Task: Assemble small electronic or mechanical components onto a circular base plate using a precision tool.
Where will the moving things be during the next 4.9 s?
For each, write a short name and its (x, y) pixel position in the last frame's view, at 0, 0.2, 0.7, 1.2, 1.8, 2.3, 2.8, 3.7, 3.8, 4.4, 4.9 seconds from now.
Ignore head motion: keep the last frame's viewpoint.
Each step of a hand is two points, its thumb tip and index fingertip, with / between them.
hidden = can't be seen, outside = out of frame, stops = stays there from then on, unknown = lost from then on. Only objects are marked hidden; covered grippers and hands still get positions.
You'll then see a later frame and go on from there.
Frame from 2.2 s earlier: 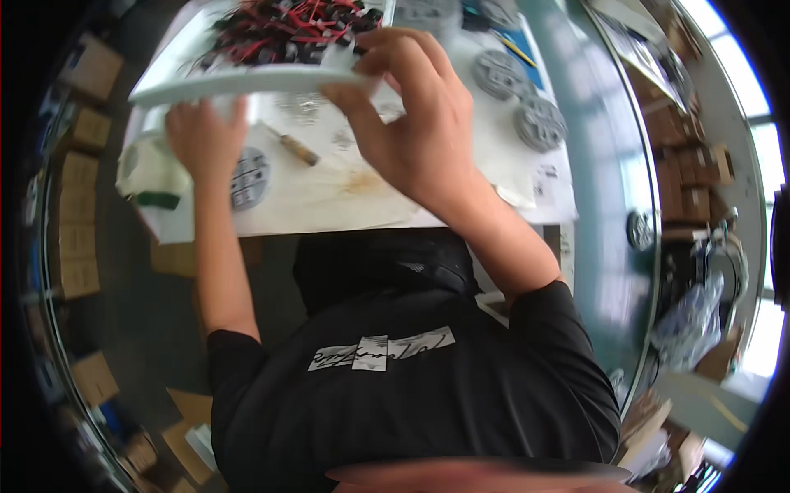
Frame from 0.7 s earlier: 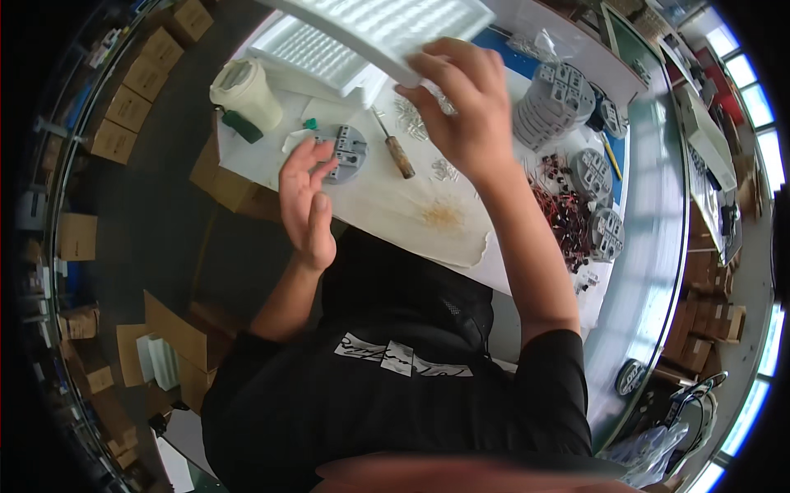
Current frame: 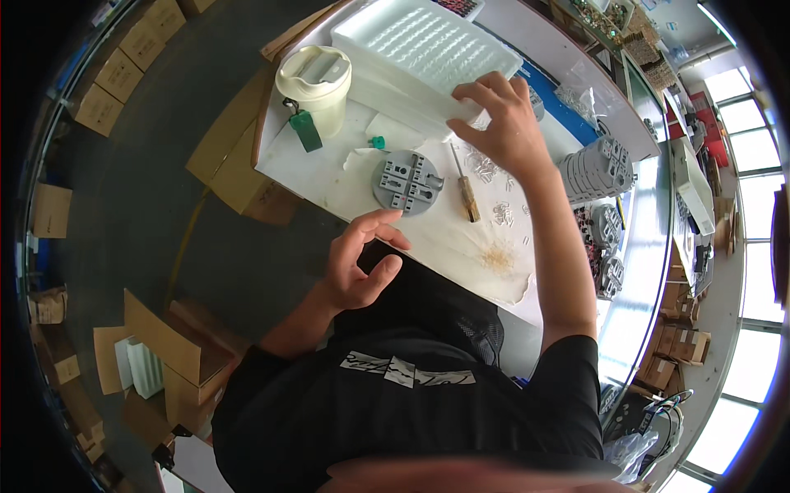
white foam tray: (426, 49) (409, 43) (410, 56) stops
wooden-handled screwdriver: (465, 186) (465, 186) (465, 186) (498, 192) (578, 280) hidden hidden (597, 391) (601, 386) (565, 257) (580, 251)
gray circular base plate: (407, 182) (407, 182) (407, 182) (403, 194) (512, 260) (512, 255) (510, 261) (518, 261) (519, 262) (530, 267) (530, 267)
gray circular base plate: (621, 390) (621, 390) (621, 390) (621, 390) (621, 390) (602, 416) (595, 422) stops
left hand: (398, 262)/(395, 212) (389, 258)/(385, 211) (398, 212)/(392, 153) (401, 226)/(424, 158) (500, 290)/(527, 236) (499, 283)/(522, 228) (493, 289)/(515, 233) (500, 282)/(523, 232) (502, 283)/(525, 233) (570, 224)/(571, 219) (518, 241)/(544, 206)
right hand: (456, 122)/(457, 99) (457, 114)/(455, 90) (454, 137)/(462, 103) (493, 216)/(502, 210) (574, 296)/(579, 295) (590, 410)/(604, 434) (617, 356)/(618, 355) (590, 384)/(590, 387) (593, 380)/(593, 383) (556, 268)/(562, 264) (559, 249)/(560, 247)

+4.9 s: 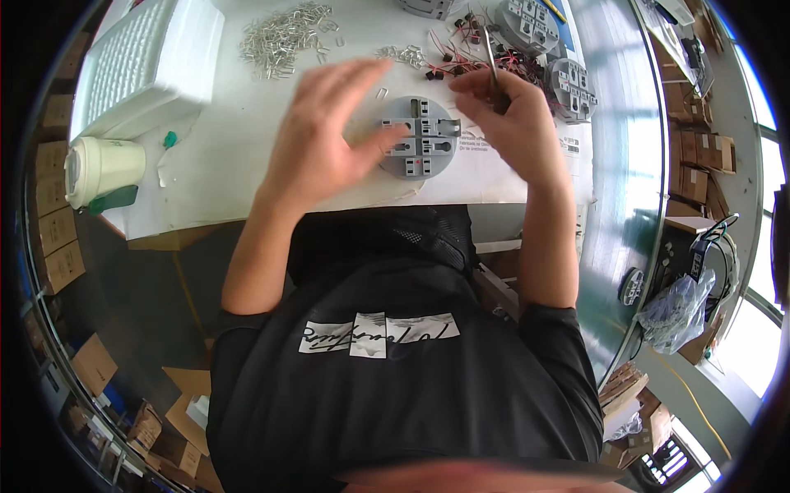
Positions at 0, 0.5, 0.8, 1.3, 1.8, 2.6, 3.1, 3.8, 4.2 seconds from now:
wooden-handled screwdriver: (495, 79) (453, 74) (460, 87) (502, 131) (484, 124) (452, 113) (497, 152) (564, 205) (589, 228)
gray circular base plate: (417, 137) (418, 140) (418, 138) (423, 143) (417, 139) (411, 141) (395, 139) (396, 145) (420, 144)
gray circular base plate: (631, 286) (631, 286) (631, 286) (631, 286) (631, 286) (631, 286) (631, 286) (614, 318) hidden
left hand: (380, 115)/(375, 52) (419, 179)/(405, 94) (419, 178)/(413, 94) (426, 178)/(431, 110) (412, 178)/(419, 106) (393, 106)/(412, 102) (377, 104)/(393, 94) (386, 178)/(391, 111) (215, 155)/(191, 136)
right hand: (455, 91)/(458, 87) (427, 105)/(446, 102) (432, 107)/(445, 99) (477, 129)/(473, 129) (453, 131)/(455, 128) (436, 134)/(443, 129) (506, 171)/(513, 160) (623, 308)/(630, 323) (577, 211)/(557, 205)

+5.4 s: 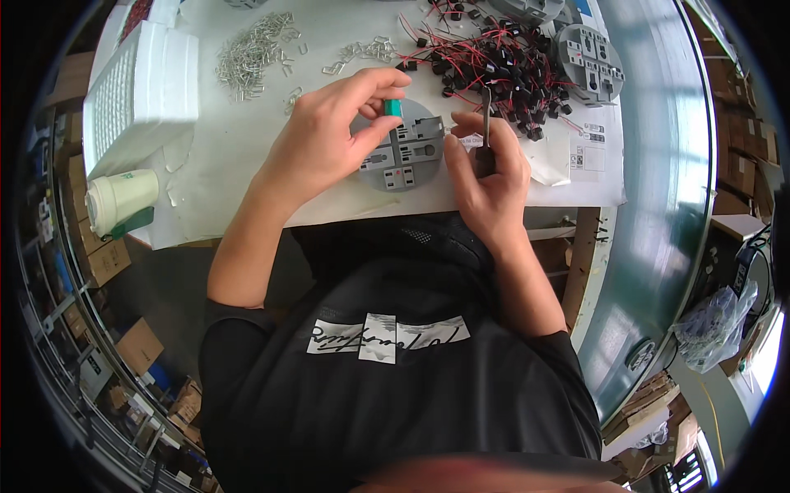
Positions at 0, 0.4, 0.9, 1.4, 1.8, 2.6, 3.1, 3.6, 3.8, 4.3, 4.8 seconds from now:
wooden-handled screwdriver: (485, 139) (482, 154) (519, 85) (546, 30) outside (552, 117) (571, 173) (508, 179) (483, 165) (427, 206) (492, 186)
gray circular base plate: (397, 145) (397, 145) (397, 145) (397, 145) (393, 151) (393, 147) (379, 144) (379, 144) (379, 144) (385, 150) (369, 169)
short stack of gray base plates: hidden hidden outside outside outside (519, 0) stops
small green connector: (393, 108) (388, 109) (392, 111) (392, 111) (392, 111) (392, 111) (392, 111) (392, 111) (392, 111) (397, 108) (410, 177)
black component with red wires: hidden hidden hidden hidden hidden (533, 131) (502, 134) (436, 154) (432, 158) (425, 150) hidden
left hand: (394, 117)/(404, 81) (399, 127)/(404, 80) (420, 213)/(372, 124) (416, 202)/(381, 128) (413, 198)/(383, 133) (403, 188)/(384, 100) (433, 175)/(423, 101) (417, 165)/(415, 154) (400, 169)/(394, 164) (402, 179)/(386, 120) (406, 202)/(386, 142)
right hand: (447, 143)/(460, 120) (458, 150)/(469, 129) outside outside (526, 20)/outside (533, 138)/(546, 123) (504, 140)/(509, 115) (436, 166)/(439, 140) (436, 164)/(438, 144) (439, 179)/(434, 160) (492, 143)/(468, 150)

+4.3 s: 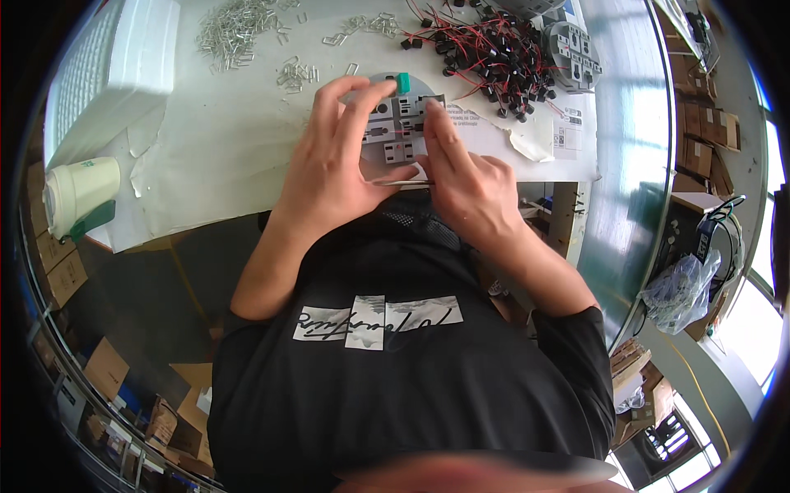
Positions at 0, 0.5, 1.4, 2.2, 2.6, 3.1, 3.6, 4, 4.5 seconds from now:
wooden-handled screwdriver: (422, 182) (491, 160) (409, 133) (407, 136) (395, 133) (395, 134) (396, 134) (418, 126) (591, 182)
gray circular base plate: (397, 121) (396, 134) (396, 127) (394, 128) (395, 127) (393, 128) (395, 129) (393, 123) (549, 96)
small green connector: (402, 83) (420, 149) hidden hidden (433, 119) (430, 118) (428, 118) (426, 117) hidden
left hand: (400, 155)/(392, 93) (404, 178)/(406, 110) (398, 176)/(370, 86) (400, 177)/(374, 88) (402, 175)/(374, 87) (406, 175)/(375, 84) (405, 176)/(376, 86) (393, 172)/(361, 88) (370, 128)/(373, 107)
right hand: (434, 155)/(429, 137) (494, 120)/(465, 127) (420, 137)/(453, 145) (417, 138)/(452, 147) (407, 142)/(445, 151) (409, 141)/(451, 149) (411, 140)/(453, 149) (409, 150)/(438, 139) (578, 124)/(609, 114)

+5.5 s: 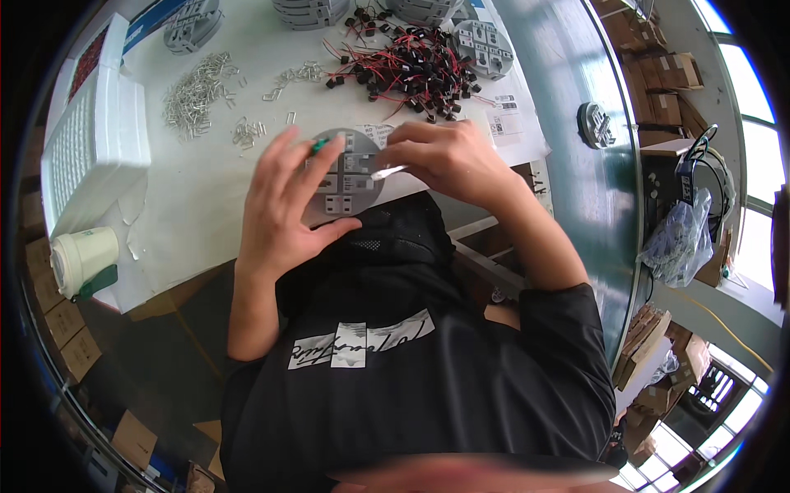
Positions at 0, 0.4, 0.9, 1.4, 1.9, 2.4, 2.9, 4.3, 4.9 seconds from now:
wooden-handled screwdriver: (401, 169) (487, 116) (456, 143) (428, 148) (378, 159) (394, 185) (427, 127) (363, 83) (402, 103)
gray circular base plate: (342, 173) (352, 162) (344, 165) (344, 165) (337, 154) stops
small green connector: (320, 145) (335, 136) (342, 120) (330, 165) (316, 137) (317, 136) (317, 132) (315, 129) (310, 130)
black component with red wires: hidden (450, 112) (379, 159) (356, 159) (355, 154) hidden hidden (360, 163) (360, 163)
left hand: (347, 204)/(336, 146) (361, 202)/(349, 139) (371, 176)/(351, 130) (353, 171)/(343, 162) (341, 172)/(328, 155) (355, 183)/(330, 140) (359, 181)/(328, 135) (350, 191)/(324, 138) (345, 193)/(322, 133)
right hand: (418, 148)/(409, 139) (459, 123)/(465, 106) (391, 163)/(386, 145) (372, 168)/(364, 150) (386, 157)/(374, 146) (396, 171)/(376, 150) (405, 99)/(400, 148) (346, 113)/(359, 92) (365, 125)/(364, 116)

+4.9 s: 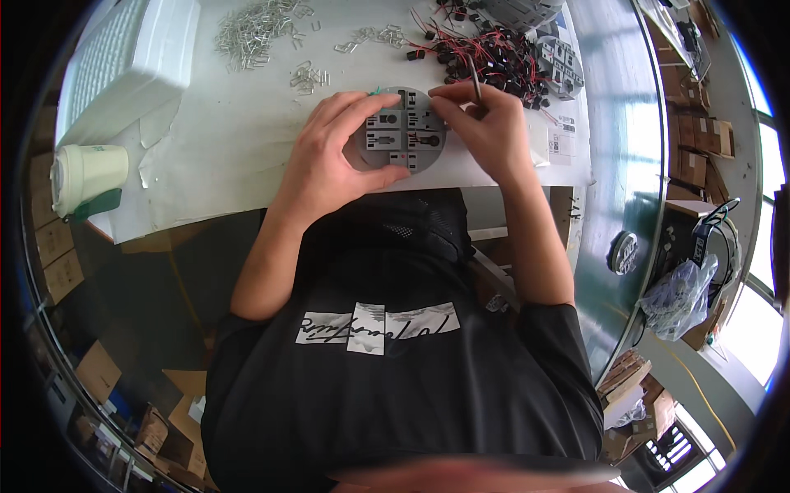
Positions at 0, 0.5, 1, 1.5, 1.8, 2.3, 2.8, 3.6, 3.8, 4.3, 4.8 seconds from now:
wooden-handled screwdriver: (476, 94) (441, 80) (445, 81) (480, 89) (484, 91) (518, 93) (427, 134) (397, 142) (414, 142) (407, 143) (404, 140)
gray circular base plate: (404, 131) (399, 131) (400, 133) (399, 136) (399, 136) (449, 146) (385, 140) (400, 134) stops
small green connector: (379, 92) (375, 92) (374, 92) (374, 93) (391, 101) (403, 124) (416, 149) (426, 134) (429, 131) hidden hidden
left hand: (396, 167)/(393, 99) (396, 170)/(393, 100) (386, 146)/(381, 99) (382, 106)/(381, 80) (397, 111)/(392, 94) (418, 186)/(443, 113) (387, 190)/(371, 86) (400, 184)/(385, 86) stops
right hand: (434, 105)/(434, 95) (410, 110)/(422, 108) (415, 101)/(422, 103) (451, 77)/(437, 96) (460, 75)/(447, 89) (534, 87)/(493, 92) (434, 133)/(456, 149) (408, 148)/(435, 162) (419, 144)/(445, 158) (416, 142)/(442, 154) (409, 143)/(433, 155)

